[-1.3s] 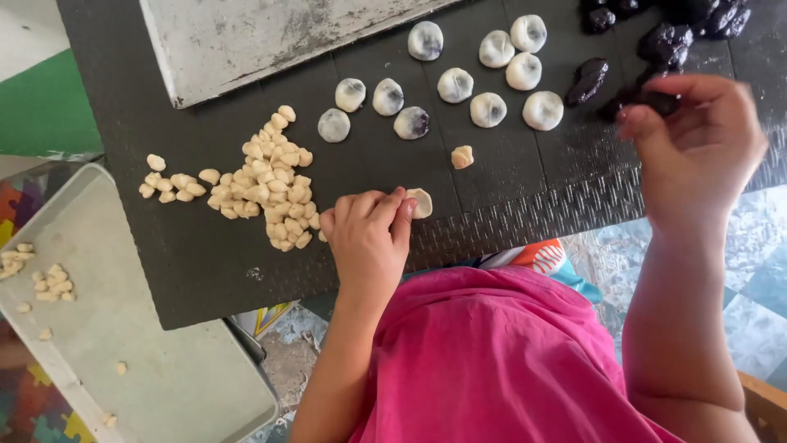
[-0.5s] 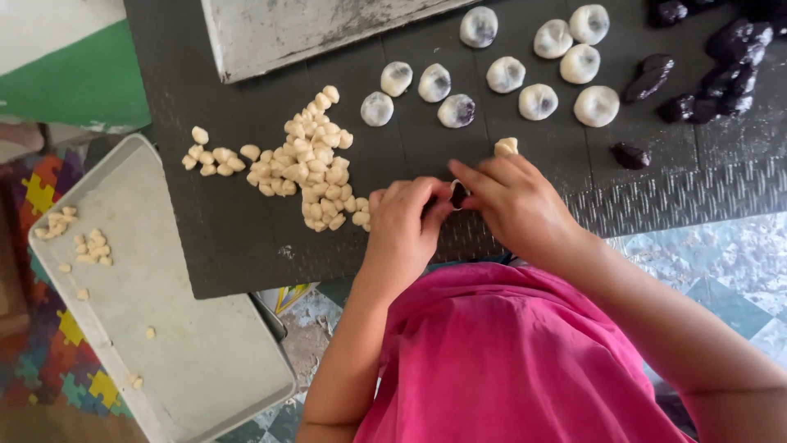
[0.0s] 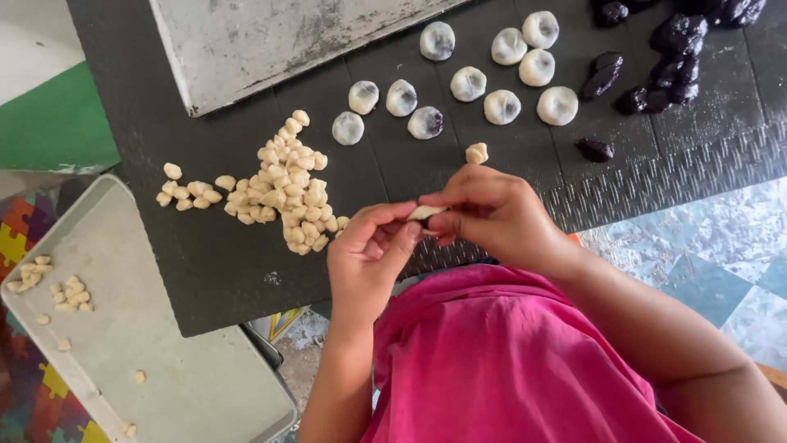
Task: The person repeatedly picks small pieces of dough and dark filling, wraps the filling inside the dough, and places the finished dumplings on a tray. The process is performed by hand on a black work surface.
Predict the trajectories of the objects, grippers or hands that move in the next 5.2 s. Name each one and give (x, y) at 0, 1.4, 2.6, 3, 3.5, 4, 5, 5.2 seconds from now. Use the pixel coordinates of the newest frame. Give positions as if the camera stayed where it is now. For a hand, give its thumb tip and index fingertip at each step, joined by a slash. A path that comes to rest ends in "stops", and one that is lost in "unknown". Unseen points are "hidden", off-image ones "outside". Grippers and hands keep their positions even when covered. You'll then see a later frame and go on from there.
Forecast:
pale dough wrapper: (425, 214) (420, 221) (385, 138) stops
pale dough piece: (477, 153) (477, 153) (429, 206) (462, 229) (453, 216) (455, 206) (449, 189) (445, 187)
pale dough piece: hidden hidden hidden hidden hidden (292, 235) (385, 177) (385, 177)
left hand: (419, 229)/(411, 208) (359, 235)/(365, 226) (428, 226)/(418, 201) (457, 252)/(451, 241) (279, 255)/(275, 236) (288, 254)/(289, 243) (467, 242)/(444, 194) (472, 231)/(446, 182)
right hand: (431, 222)/(429, 202) (411, 231)/(399, 192) (433, 216)/(423, 182) (455, 247)/(443, 222) (451, 230)/(441, 224) (460, 217)/(441, 198) (466, 230)/(458, 193) (462, 209)/(455, 175)

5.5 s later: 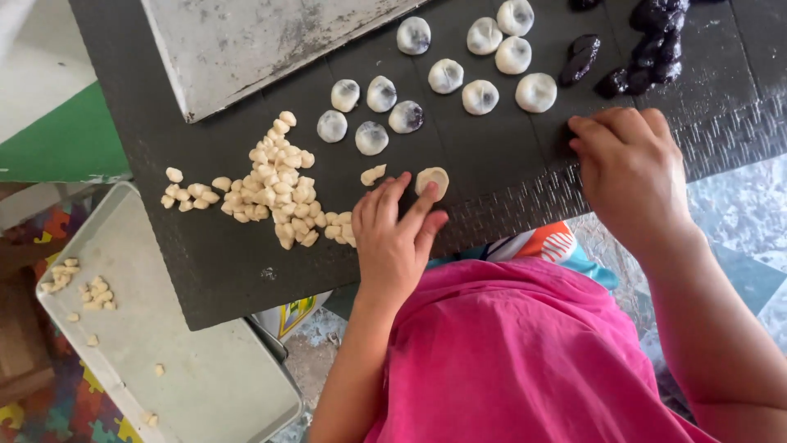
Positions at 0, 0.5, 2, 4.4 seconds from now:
pale dough piece: (432, 183) (437, 181) (446, 181) (438, 45)
dark filling lump: (574, 133) (433, 184) hidden hidden
pale dough piece: (373, 175) (373, 175) (373, 175) (451, 181)
left hand: (448, 216)/(437, 184) (420, 175)/(417, 170) (425, 192)/(430, 180) (435, 193)/(438, 177)
right hand: (578, 137)/(574, 123) (451, 190)/(448, 189) (438, 186)/(441, 166) (520, 143)/(522, 109)

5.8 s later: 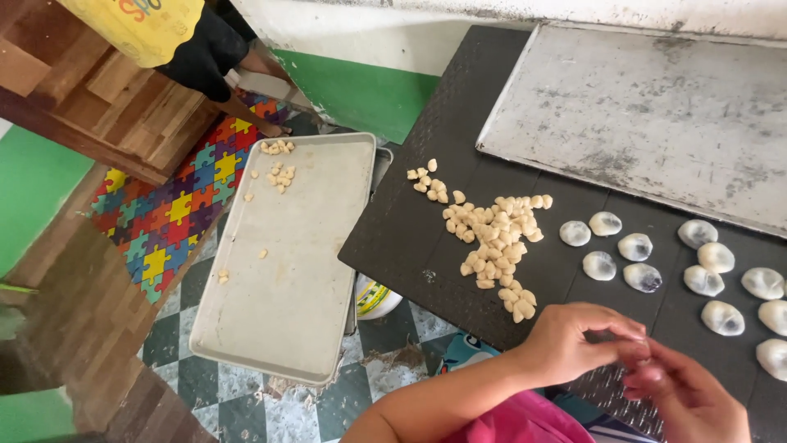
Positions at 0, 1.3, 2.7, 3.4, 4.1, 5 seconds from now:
pale dough piece: (642, 349) (653, 338) outside stops
pale dough piece: hidden (423, 184) (598, 255) (639, 341) (640, 342) (633, 352)
left hand: (640, 355)/(644, 339) (429, 199)/(427, 183) (612, 261)/(614, 258) (637, 399)/(645, 336) (630, 364)/(647, 339) (639, 350)/(655, 340)
right hand: (644, 365)/(643, 345) (659, 351)/(664, 337) (662, 359)/(681, 336) (634, 379)/(654, 344) outside (652, 354)/(644, 345)

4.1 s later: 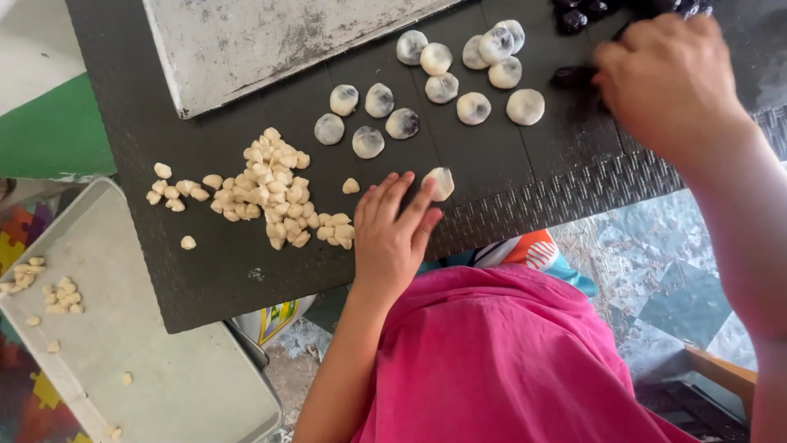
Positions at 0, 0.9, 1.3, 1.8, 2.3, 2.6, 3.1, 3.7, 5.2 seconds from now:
pale dough piece: (438, 183) (436, 197) (444, 180) (430, 184) (431, 197) (432, 193) (438, 131) stops
pale dough piece: (350, 186) (350, 186) (350, 186) (350, 186) (350, 186) (364, 187) (390, 189) (427, 204) (418, 210)
dark filling lump: (571, 78) (571, 78) (571, 78) (571, 78) (571, 78) (571, 78) (571, 78) (571, 78) (422, 215)
left hand: (438, 212)/(433, 182) (433, 196)/(435, 180) (444, 199)/(429, 178) (433, 196)/(431, 193) (416, 200)/(414, 192) (363, 184)/(353, 173) (400, 198)/(387, 184) (447, 242)/(420, 185) (415, 223)/(411, 203)
right hand: (599, 79)/(617, 70) (440, 193)/(433, 189) (441, 196)/(442, 186) (442, 180)/(427, 168) (431, 205)/(426, 165) (436, 200)/(422, 169) (422, 165)/(426, 154) (431, 222)/(423, 188) (420, 217)/(422, 194)

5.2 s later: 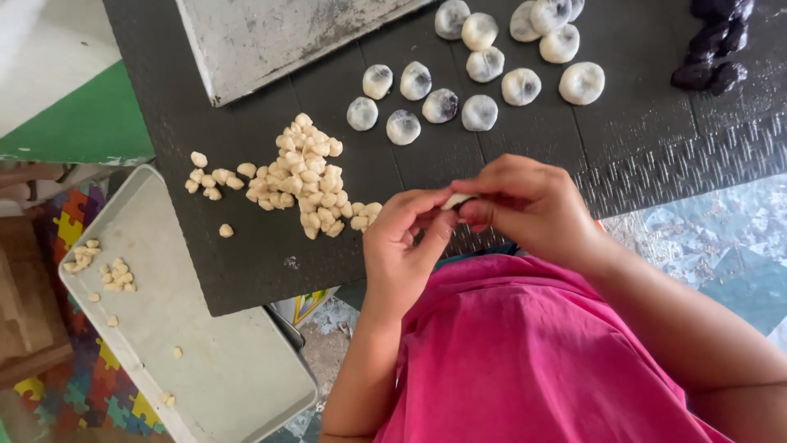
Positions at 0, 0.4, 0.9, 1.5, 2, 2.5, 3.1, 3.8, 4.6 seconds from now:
pale dough piece: (456, 201) (456, 176) (474, 182) (473, 190) (491, 51) stops
pale dough piece: (225, 230) (225, 230) (225, 230) (225, 230) (351, 220) (478, 184) (481, 180) (471, 187) (482, 181)
dark filling lump: (462, 208) (462, 184) hidden hidden hidden hidden hidden hidden hidden
dark filling lump: (728, 78) (728, 78) (728, 78) (728, 78) (728, 78) (728, 78) (756, 73) (478, 194) (484, 188)
left hand: (454, 215)/(449, 195) (464, 194)/(453, 175) (465, 190)/(458, 179) (251, 230)/(250, 222) (362, 229)/(336, 214) (495, 234)/(471, 181) (493, 226)/(488, 183) (477, 195)/(467, 177) (488, 200)/(478, 176)
right hand: (460, 210)/(462, 185) (468, 193)/(461, 176) (467, 186)/(472, 168) (464, 201)/(456, 164) (473, 159)/(471, 139) (482, 221)/(481, 181) (756, 86)/(761, 41) (477, 183)/(472, 161) (493, 178)/(479, 178)

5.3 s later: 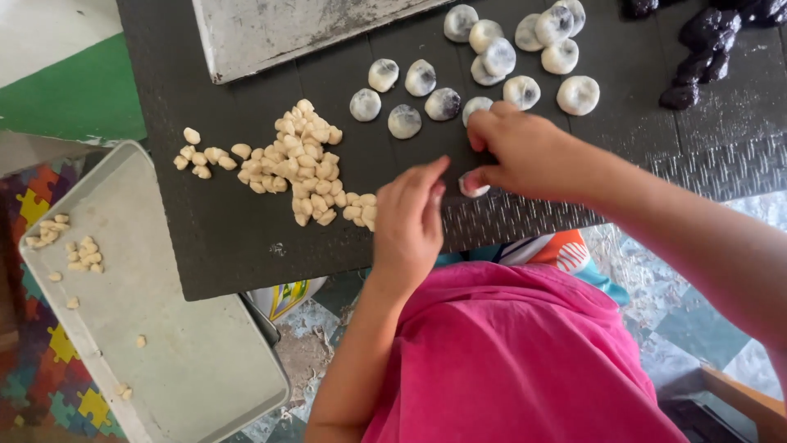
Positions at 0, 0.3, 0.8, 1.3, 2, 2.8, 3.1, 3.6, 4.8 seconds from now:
pale dough piece: (473, 185) (478, 187) (598, 107) (615, 48) stops
pale dough piece: hidden hidden (370, 204) (380, 209) (482, 188) (478, 195) (485, 187) (486, 189) (481, 196)
dark filling lump: (679, 96) (679, 96) (679, 96) (679, 96) (679, 96) (490, 188) (487, 187) (483, 191) hidden
left hand: (437, 186)/(449, 160) (334, 223)/(339, 211) (375, 215)/(373, 209) (383, 228)/(370, 213) (495, 227)/(474, 175) (476, 178)/(471, 177) (483, 204)/(474, 183) (480, 211)/(467, 169) (454, 215)/(454, 197)
right hand: (470, 187)/(482, 148) (470, 188)/(468, 149) (596, 109)/(614, 70) (606, 105)/(595, 96) (489, 218)/(480, 178) (488, 193)/(490, 177) (484, 190)/(483, 154) (492, 192)/(493, 177) (474, 213)/(480, 165)

